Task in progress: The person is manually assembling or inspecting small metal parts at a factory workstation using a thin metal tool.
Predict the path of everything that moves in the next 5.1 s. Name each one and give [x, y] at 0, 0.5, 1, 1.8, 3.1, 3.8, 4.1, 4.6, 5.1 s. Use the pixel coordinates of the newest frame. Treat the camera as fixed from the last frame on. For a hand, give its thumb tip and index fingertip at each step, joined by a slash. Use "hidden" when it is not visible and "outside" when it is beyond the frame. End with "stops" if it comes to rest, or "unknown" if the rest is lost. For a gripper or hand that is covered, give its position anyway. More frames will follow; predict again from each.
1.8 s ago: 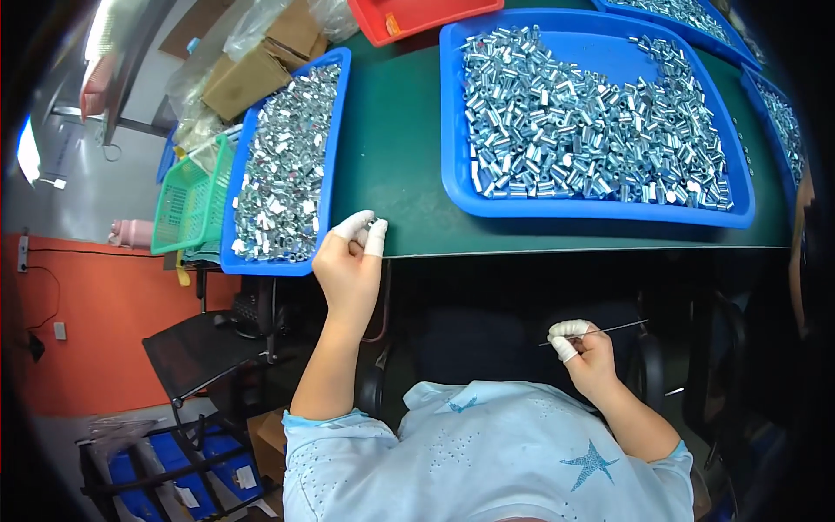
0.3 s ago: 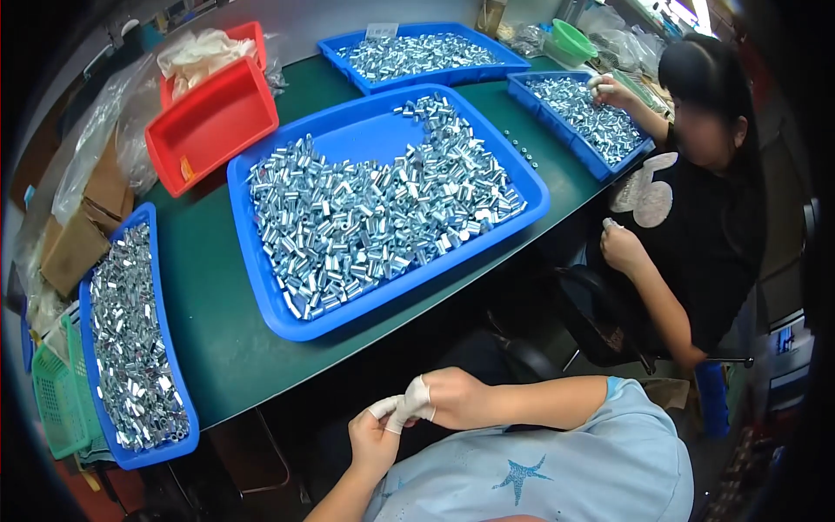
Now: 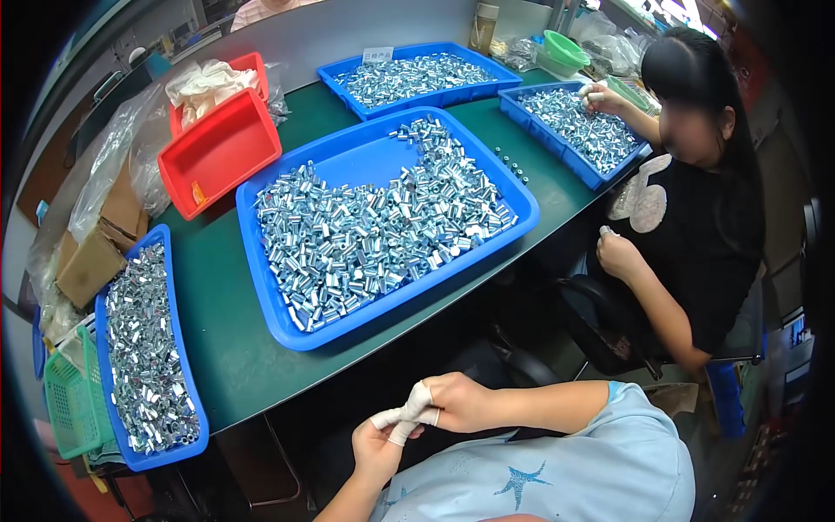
thin metal rod: hidden [468, 434] [460, 431] [475, 395] hidden hidden hidden [494, 397] [496, 399]
left hand: [411, 420]/[410, 412] [415, 426]/[410, 416] [423, 428]/[412, 420] [419, 429]/[407, 418] [423, 440]/[415, 430] [425, 434]/[421, 425] [428, 425]/[422, 417] [426, 426]/[417, 417] [427, 427]/[412, 415]
right hand: [414, 415]/[413, 412] [422, 424]/[415, 422] [424, 430]/[418, 428] [429, 418]/[432, 409] [426, 432]/[424, 430] [437, 440]/[432, 439] [434, 425]/[432, 432] [433, 420]/[433, 417] [443, 416]/[445, 409]

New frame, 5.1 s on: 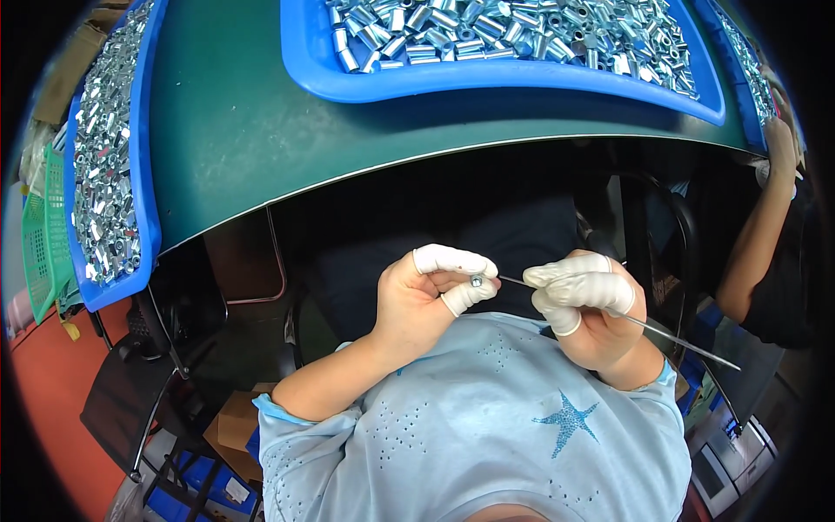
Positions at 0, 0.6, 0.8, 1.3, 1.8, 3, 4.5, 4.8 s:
thin metal rod: [624, 317] [612, 304] [608, 300] [600, 291] [613, 327] hidden [583, 242] [571, 236]
small silver metal sleeve: [476, 281] [488, 293] [486, 287] [489, 292] [473, 285] hidden [280, 246] [309, 257]
left hand: [486, 290]/[476, 267] [484, 297]/[486, 280] [488, 296]/[486, 276] [489, 299]/[486, 281] [483, 295]/[473, 273] [491, 278]/[494, 263] [304, 251]/[284, 230] [227, 151]/[214, 157]
right hand: [531, 296]/[550, 294] [500, 306]/[503, 300] [503, 304]/[506, 298] [502, 301]/[514, 296] [530, 307]/[545, 301] [503, 299]/[505, 297] [528, 251]/[536, 241] [519, 248]/[524, 241]

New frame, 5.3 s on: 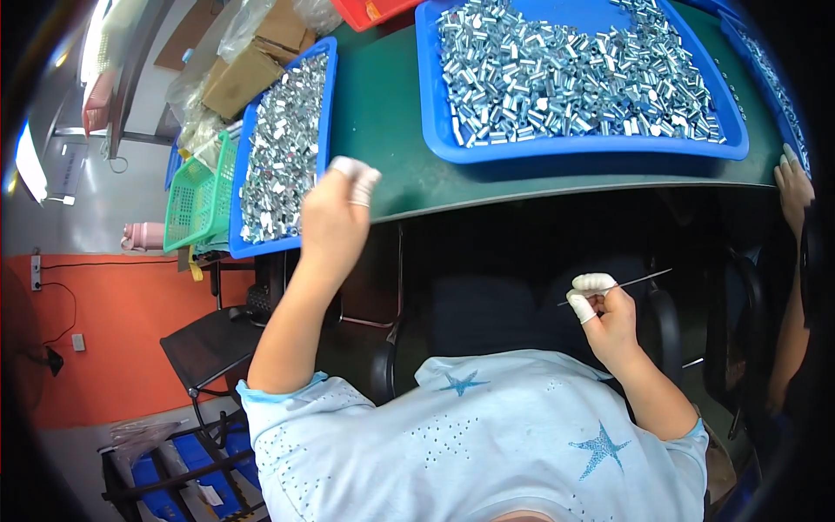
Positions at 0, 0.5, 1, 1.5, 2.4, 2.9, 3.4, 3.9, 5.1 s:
thin metal rod: [616, 286] [624, 312] [612, 348] [558, 381] [626, 253] [648, 271] [652, 291] [647, 299] [681, 237]
small silver metal sleeve: [449, 263] [471, 280] [525, 295] [538, 303] [534, 277] [523, 273] [527, 293] [413, 226] [426, 274]
left hand: [372, 174]/[365, 179] [457, 265]/[472, 266] [515, 278]/[533, 288] [534, 293]/[544, 300] [523, 271]/[529, 272] [514, 258]/[528, 264] [518, 276]/[534, 287] [402, 225]/[401, 217] [417, 269]/[424, 268]
right hand: [573, 299]/[577, 290] [573, 306]/[580, 298] [555, 324]/[565, 316] [553, 325]/[540, 330] [543, 291]/[546, 288] [600, 272]/[608, 261] [605, 289]/[611, 281] [596, 296]/[603, 289] [662, 234]/[661, 227]

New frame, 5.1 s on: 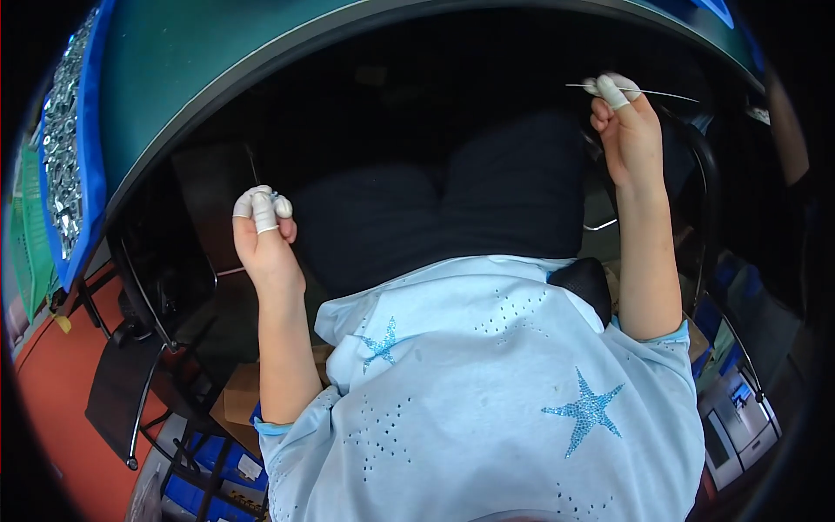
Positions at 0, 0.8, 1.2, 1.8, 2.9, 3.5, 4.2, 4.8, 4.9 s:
thin metal rod: [633, 90] [621, 87] [626, 81] [617, 84] [612, 95] [587, 100] [569, 121] [627, 114] [629, 116]
small silver metal sleeve: [275, 196] hidden hidden hidden hidden hidden [136, 6] outside outside
left hand: [261, 194]/[270, 188] [373, 179]/[380, 172] [301, 91]/[304, 88] [436, 167]/[439, 175] [384, 106]/[380, 109] [103, 115]/[97, 115] unknown
right hand: [606, 84]/[601, 77] [591, 79]/[585, 76] [592, 66]/[585, 63] [583, 80]/[579, 78] [570, 100]/[572, 92] [541, 111]/[543, 102] [504, 139]/[507, 131] [538, 124]/[549, 109] unknown

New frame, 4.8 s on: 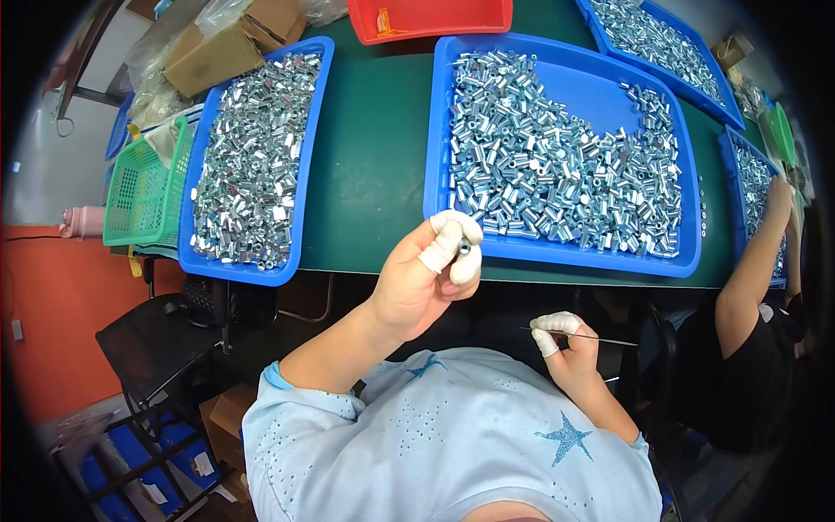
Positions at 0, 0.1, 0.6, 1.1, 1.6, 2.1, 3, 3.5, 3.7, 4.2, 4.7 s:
thin metal rod: [579, 335] [580, 337] [582, 342] [582, 339] [597, 338] [464, 318] [430, 262] [381, 277] [336, 314] [382, 216] [361, 251]
small silver metal sleeve: [463, 248] [468, 252] [493, 271] [544, 210] hidden hidden hidden hidden hidden hidden hidden
left hand: [449, 225]/[473, 238] [457, 230]/[479, 242] [482, 243]/[502, 261] [541, 188]/[551, 207] [578, 6]/outside [321, 287]/[318, 263] [309, 322]/[304, 304] [298, 330]/[294, 314] [296, 333]/[292, 316] [320, 314]/[315, 293] [317, 333]/[314, 312]

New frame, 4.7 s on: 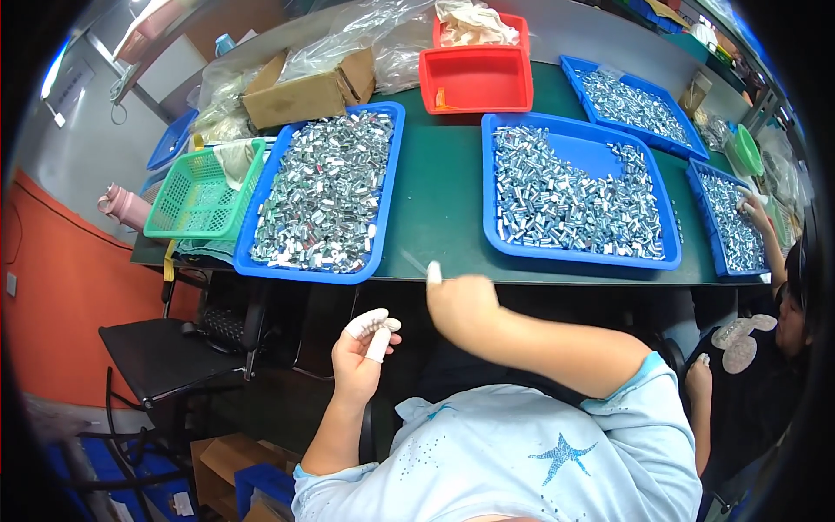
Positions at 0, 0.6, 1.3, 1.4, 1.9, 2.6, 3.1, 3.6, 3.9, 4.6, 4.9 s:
thin metal rod: [424, 270] [519, 319] [644, 340] [643, 340] [688, 345] [643, 352] [639, 338] [634, 322] [631, 326] hidden hidden
small silver metal sleeve: [683, 241] [683, 241] [658, 282] [654, 289] [627, 325] [591, 333] [564, 338] [554, 322] [556, 321] [565, 326] [570, 322]
left hand: [383, 333]/[382, 314] [458, 280]/[465, 255] [672, 243]/[678, 239] [669, 240]/[674, 236] [625, 330]/[631, 321] [581, 336]/[589, 325] [557, 349]/[558, 337] [551, 335]/[551, 320] [554, 331]/[552, 317] [557, 335]/[560, 321] [562, 331]/[565, 318]
right hand: [443, 298]/[440, 272] [534, 342]/[528, 344] [623, 335]/[625, 332] [621, 335]/[625, 332] [664, 330]/[672, 328] [601, 329]/[615, 321] [576, 332]/[586, 326] [590, 323]/[605, 307] [583, 326]/[598, 309] [577, 330]/[586, 319] [584, 319]/[596, 318]

